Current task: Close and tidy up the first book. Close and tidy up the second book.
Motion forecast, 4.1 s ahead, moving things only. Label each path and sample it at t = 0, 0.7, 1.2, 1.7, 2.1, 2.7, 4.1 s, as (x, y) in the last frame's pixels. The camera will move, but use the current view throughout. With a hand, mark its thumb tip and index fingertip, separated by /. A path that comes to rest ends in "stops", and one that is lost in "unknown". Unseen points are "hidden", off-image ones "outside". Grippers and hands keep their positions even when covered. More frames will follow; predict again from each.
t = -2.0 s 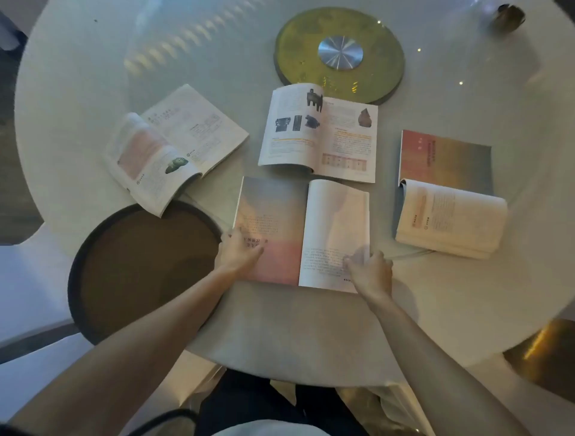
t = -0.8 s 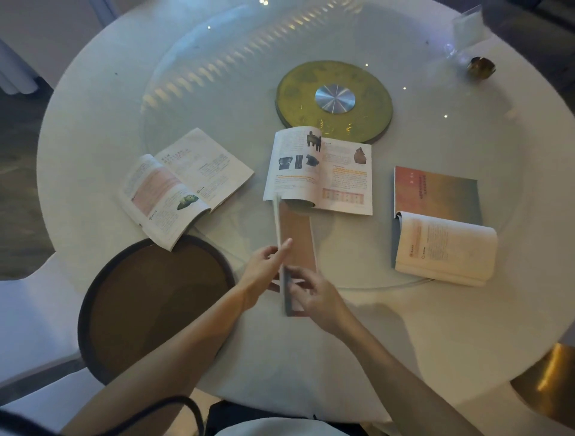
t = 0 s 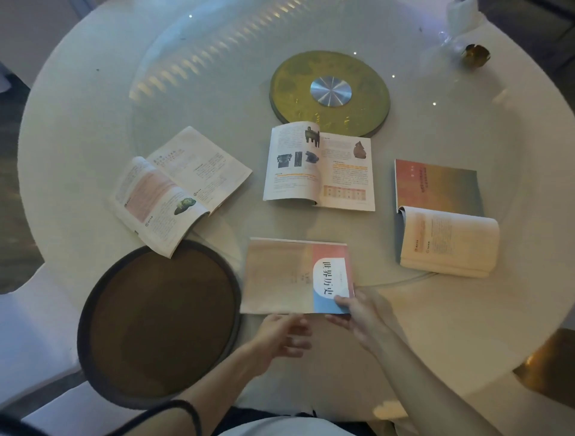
tan World History book: (296, 277) (300, 276) (314, 276) (328, 273) stops
Chinese History book with golden cover: (444, 217) (444, 217) (444, 217) (444, 217) (443, 219) (435, 241) (423, 240)
left hand: (302, 317)/(307, 327) (275, 278)/(271, 278) (287, 277)/(280, 277) (398, 243)/(380, 239) (414, 239)/(404, 243) (400, 270)/(393, 266) (413, 240)/(406, 244)
right hand: (335, 300)/(334, 287) (336, 263)/(336, 259) (340, 267)/(344, 256) (460, 243)/(467, 240) (490, 255)/(489, 258) (487, 288)/(487, 290) (462, 254)/(468, 250)

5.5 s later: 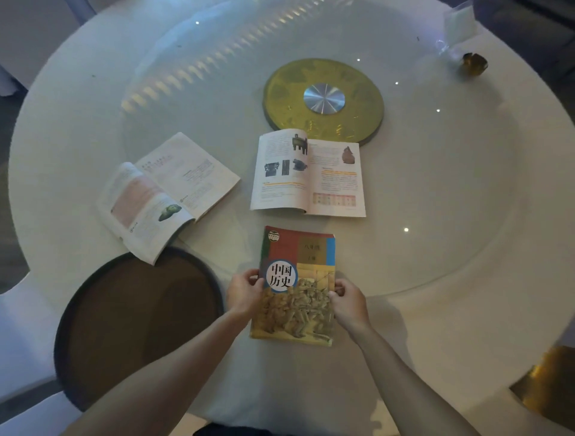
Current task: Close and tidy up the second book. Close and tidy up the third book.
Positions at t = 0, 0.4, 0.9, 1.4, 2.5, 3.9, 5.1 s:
Chinese History book with golden cover: (295, 286) (298, 286) (296, 299) (296, 299) (296, 299) (296, 299) hidden
Chinese History book with horse chariot cover: (309, 174) (309, 174) (309, 174) (310, 173) (309, 177) (304, 238) (297, 286)
left hand: (261, 280)/(263, 273) (265, 279)/(268, 275) (258, 204)/(242, 203) (273, 183)/(259, 192) (269, 180)/(264, 173) (273, 246)/(268, 237) (260, 294)/(265, 295)
right hand: (331, 293)/(325, 289) (331, 289)/(326, 291) (349, 219)/(347, 223) (350, 196)/(354, 201) (356, 201)/(347, 191) (338, 262)/(331, 248) (328, 300)/(329, 301)

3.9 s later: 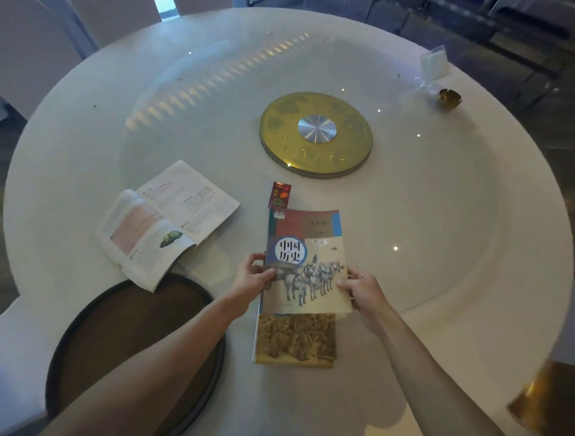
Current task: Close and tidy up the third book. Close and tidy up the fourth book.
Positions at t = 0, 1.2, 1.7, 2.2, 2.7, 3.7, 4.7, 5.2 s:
Chinese History book with horse chariot cover: (305, 262) (299, 309) (302, 271) (300, 264) (297, 268) stops
World History book with warship cover: (164, 223) (164, 223) (164, 223) (164, 223) (164, 223) (170, 220) (200, 219) (202, 221)
left hand: (275, 270)/(270, 262) (262, 319)/(267, 320) (269, 283)/(275, 279) (272, 276)/(275, 274) (199, 226)/(192, 225) (131, 249)/(124, 256) (183, 222)/(178, 221) (182, 236)/(176, 242)
right hand: (339, 284)/(331, 271) (330, 324)/(331, 324) (333, 283)/(332, 281) (330, 282)/(328, 291) (259, 206)/(265, 198) (211, 213)/(232, 198) (229, 238)/(218, 233) (237, 236)/(236, 238)

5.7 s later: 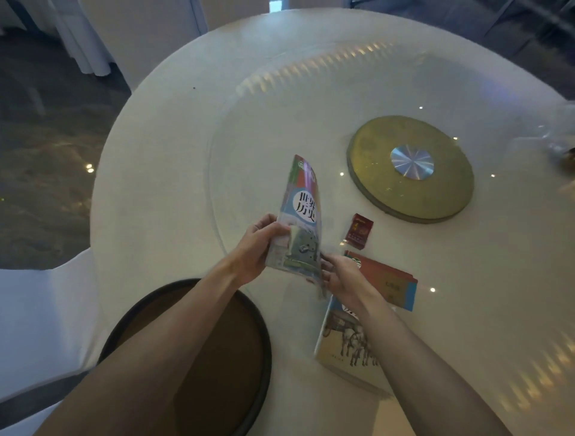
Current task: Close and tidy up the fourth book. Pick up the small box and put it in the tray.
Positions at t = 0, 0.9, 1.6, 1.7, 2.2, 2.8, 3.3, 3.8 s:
World History book with warship cover: (299, 223) (375, 320) (370, 318) stops
small red box: (358, 231) (358, 231) (358, 231) (358, 231) (358, 231) (357, 225) (307, 241) (226, 314)
left hand: (293, 229)/(288, 228) (341, 325)/(333, 319) (336, 319)/(334, 323) (332, 322)/(332, 323) (343, 245)/(337, 238) (350, 233)/(351, 228) (300, 248)/(295, 245) (218, 326)/(212, 318)
right hand: (322, 256)/(311, 260) (403, 340)/(402, 337) (400, 341)/(388, 340) (399, 340)/(389, 341) (397, 258)/(395, 249) (367, 237)/(356, 236) (315, 252)/(318, 249) (236, 319)/(236, 318)

